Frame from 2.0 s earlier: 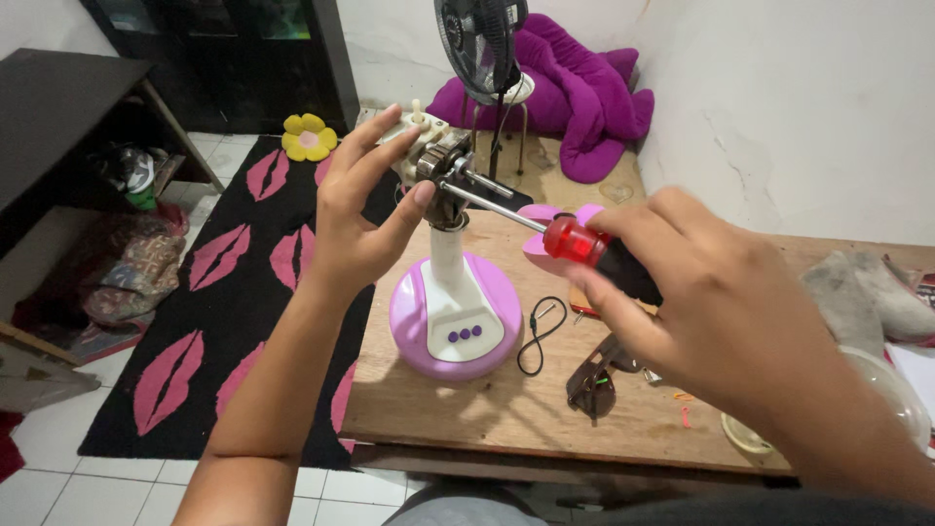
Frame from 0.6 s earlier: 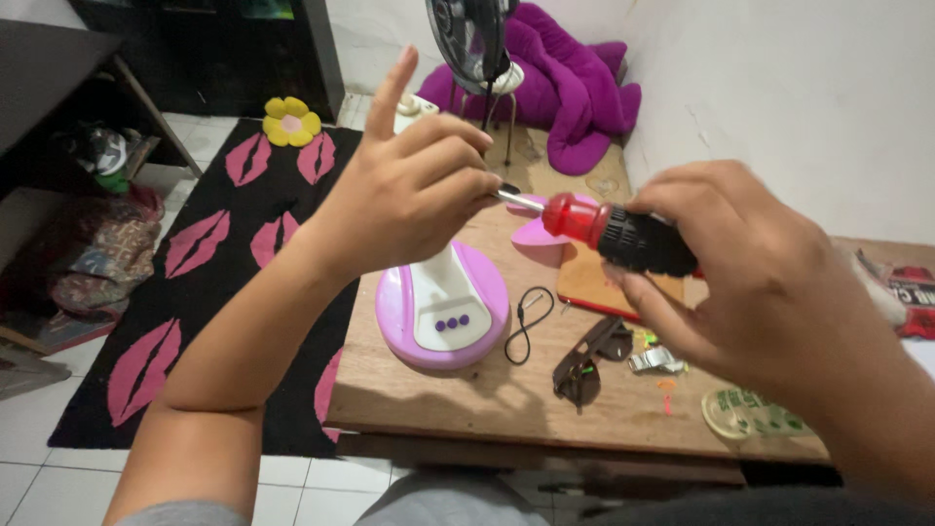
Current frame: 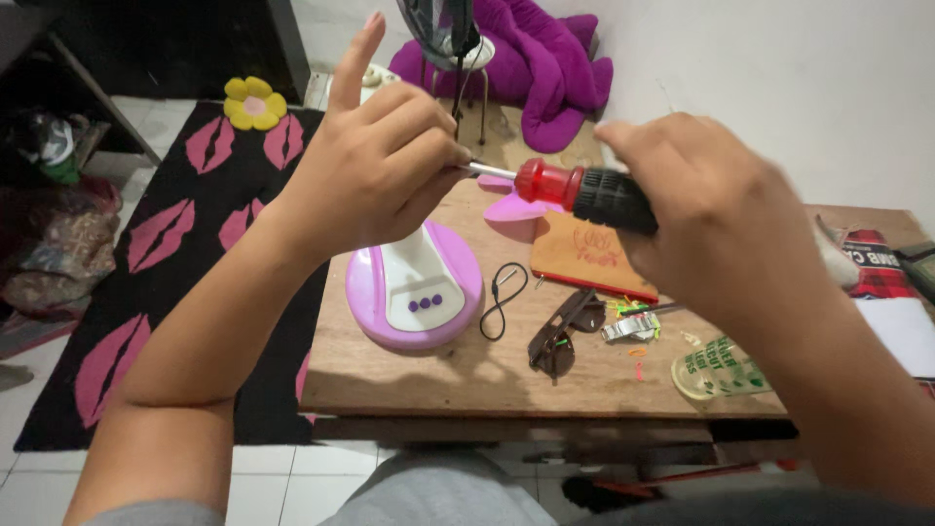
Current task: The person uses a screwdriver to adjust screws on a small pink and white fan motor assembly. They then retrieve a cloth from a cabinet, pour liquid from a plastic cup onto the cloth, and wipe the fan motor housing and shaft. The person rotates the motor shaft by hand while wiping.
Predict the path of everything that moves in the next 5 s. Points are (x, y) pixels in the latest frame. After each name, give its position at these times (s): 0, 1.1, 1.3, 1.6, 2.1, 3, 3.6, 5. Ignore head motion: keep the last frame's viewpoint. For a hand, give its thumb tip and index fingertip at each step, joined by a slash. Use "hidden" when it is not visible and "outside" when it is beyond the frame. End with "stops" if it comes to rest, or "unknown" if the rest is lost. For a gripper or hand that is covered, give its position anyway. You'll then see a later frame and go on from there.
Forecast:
red and black screwdriver: (552, 184) (569, 234) (583, 246) (592, 247) (536, 265) hidden hidden (531, 275)
left hand: (464, 161)/(446, 163) (380, 155)/(388, 158) (385, 143)/(383, 156) (387, 152)/(400, 149) (396, 147)/(404, 137) (410, 174)/(367, 81) (408, 177)/(389, 100) (410, 174)/(360, 75)
right hand: (617, 207)/(608, 135) (579, 265)/(603, 219) (590, 271)/(615, 236) (600, 270)/(623, 242) (535, 281)/(561, 258) (428, 185)/(441, 179) (418, 171)/(422, 156) (404, 151)/(445, 46)

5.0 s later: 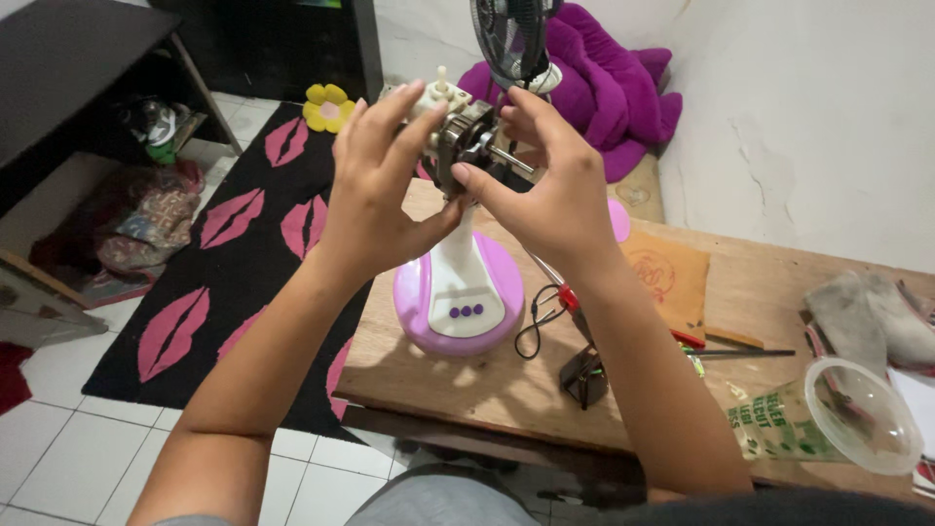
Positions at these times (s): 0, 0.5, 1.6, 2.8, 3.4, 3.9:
dark metal motor end cover: (479, 143) (498, 154) hidden (523, 294) stops
dark brown cabinet door: (533, 453) (533, 453) (533, 453) (533, 453) (533, 453) (531, 490)
left hand: (464, 195)/(434, 102) (462, 196)/(448, 118) (463, 196)/(450, 124) (479, 246)/(471, 241) (431, 294)/(413, 299) outside/(631, 498)
right hand: (463, 174)/(514, 82) (469, 172)/(519, 88) (537, 301)/(527, 240) (692, 234)/(712, 216) outside outside/(807, 520)

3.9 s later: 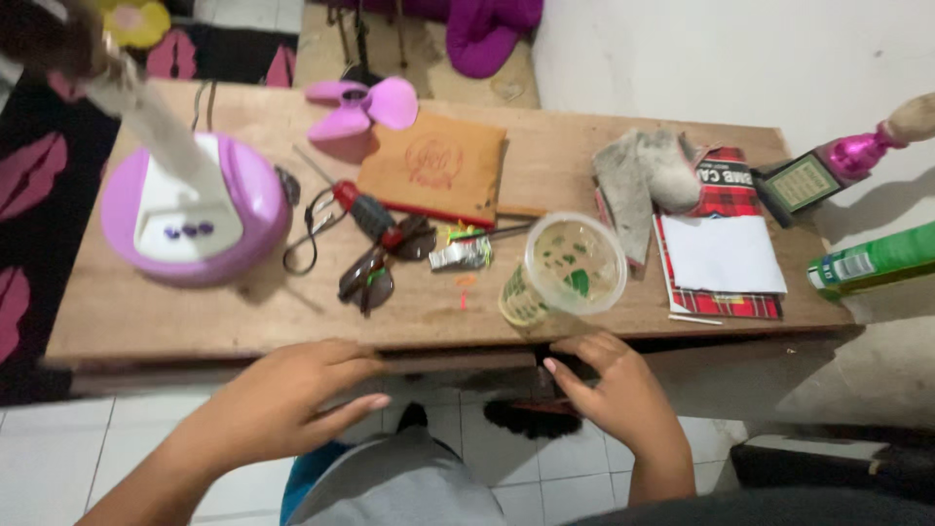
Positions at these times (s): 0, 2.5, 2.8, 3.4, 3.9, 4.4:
dark brown cabinet door: (307, 383) (149, 453) (137, 460) (134, 467) (190, 447) (190, 447)
dark brown cabinet door: (694, 380) (620, 400) (620, 399) (643, 399) (644, 415) (671, 407)
left hand: (372, 401)/(381, 364) outside outside outside outside outside
right hand: (551, 369)/(560, 353) (585, 363)/(594, 345) (593, 374)/(600, 364) (657, 448)/(670, 404) (646, 441)/(668, 428) (695, 463)/(712, 430)

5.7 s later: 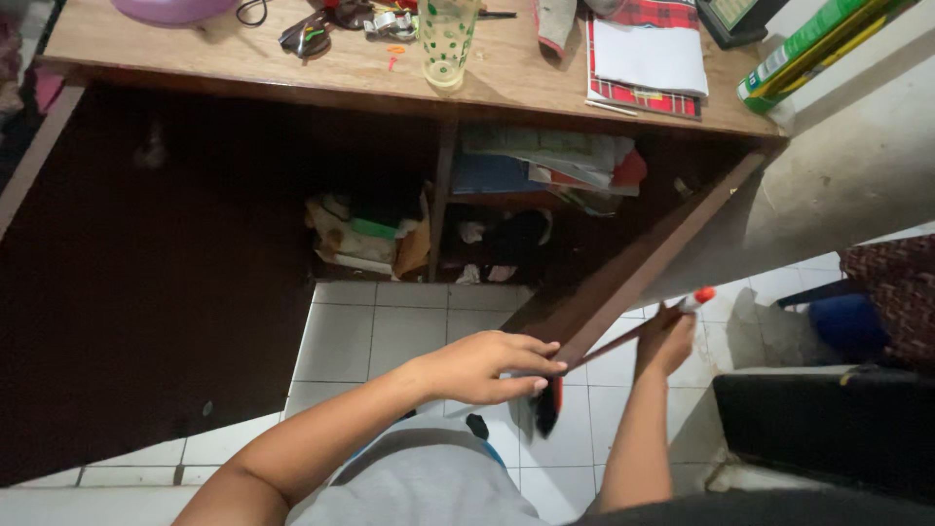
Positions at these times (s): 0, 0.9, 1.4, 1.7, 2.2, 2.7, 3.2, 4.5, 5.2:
dark brown cabinet door: (153, 292) (153, 292) (153, 292) (153, 292) (153, 292) (153, 292) (153, 292) (93, 317) (180, 356)
dark brown cabinet door: (628, 275) (652, 311) (656, 358) (656, 358) (656, 358) (656, 358) (656, 358) (656, 358) (633, 302)
red broom with black bristles: (599, 352) hidden hidden hidden hidden hidden hidden hidden (605, 324)
gray cloth: hidden hidden hidden hidden hidden hidden hidden (34, 439) outside
left hand: (536, 389)/(562, 369) (590, 429)/(602, 410) (541, 383)/(534, 390) (482, 369)/(481, 371) (415, 371)/(413, 366) (404, 355)/(407, 352) (401, 363)/(406, 354) outside outside
right hand: (665, 302)/(674, 309) (722, 245)/(697, 234) (601, 397)/(603, 404) (542, 458)/(553, 459) (471, 359)/(485, 364) (493, 236)/(490, 246) (508, 224)/(499, 234) (497, 450)/(511, 444) (380, 476)/(370, 469)

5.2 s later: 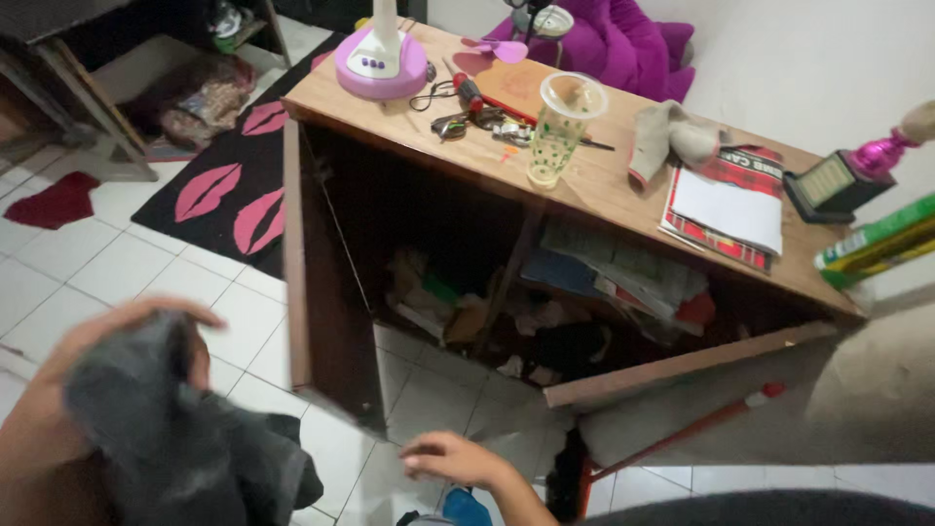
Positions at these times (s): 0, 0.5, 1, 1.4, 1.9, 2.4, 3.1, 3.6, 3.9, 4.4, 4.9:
dark brown cabinet door: (333, 285) (399, 261) (398, 218) stops
dark brown cabinet door: (687, 402) (693, 350) stops
gray cloth: (183, 431) (349, 267) (424, 184) (407, 154) (465, 171) (518, 211) (538, 204) stops
clear plastic cup with green print: (561, 129) (561, 129) (561, 129) (561, 129) (594, 151) (632, 139) (628, 150) (624, 153) stops
left hand: (165, 360)/(217, 330) (316, 120)/(320, 106) (412, 210)/(433, 104) (404, 155)/(424, 101) (475, 156)/(495, 126) (558, 201)/(561, 147) (564, 180)/(567, 141) (565, 186)/(562, 165) stops
right hand: (411, 462)/(403, 459) (371, 347)/(367, 280) (435, 178)/(426, 155) (458, 162)/(470, 137) (563, 176)/(614, 144) (626, 174)/(662, 123) (637, 184)/(637, 130) (639, 186)/(631, 133) (641, 177)/(628, 132) (642, 172)/(615, 141) (629, 167)/(607, 143)

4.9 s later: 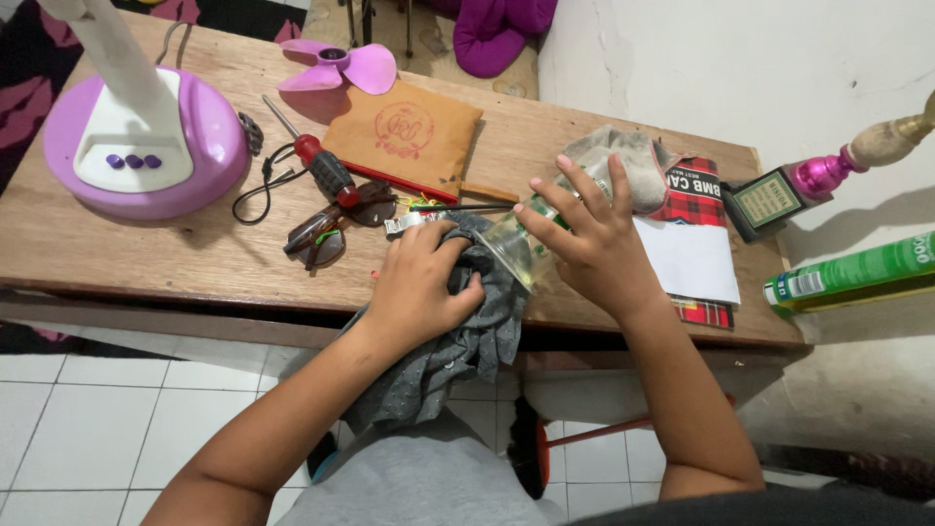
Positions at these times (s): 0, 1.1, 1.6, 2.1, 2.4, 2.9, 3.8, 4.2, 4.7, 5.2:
gray cloth: (446, 324) (450, 322) (450, 324) (450, 324) (446, 322) (451, 321) (464, 328) (454, 328) (325, 286) (167, 183)
clear plastic cup with green print: (541, 231) (549, 220) (557, 216) (572, 203) (543, 219) (583, 138) (555, 123) stops
left hand: (477, 282)/(465, 243) (477, 280)/(465, 242) (477, 281)/(464, 243) (476, 280)/(464, 243) (475, 281)/(463, 242) (475, 282)/(463, 243) (468, 282)/(466, 251) (425, 280)/(424, 252) (274, 231)/(250, 186) (119, 125)/(101, 65)
right hand: (552, 231)/(521, 213) (542, 214)/(553, 212) (555, 211)/(562, 210) (567, 197)/(576, 197) (542, 218)/(565, 192) (530, 152)/(596, 109) (502, 262)/(515, 248) (501, 276)/(486, 259) (451, 227)/(425, 216) (251, 13)/outside

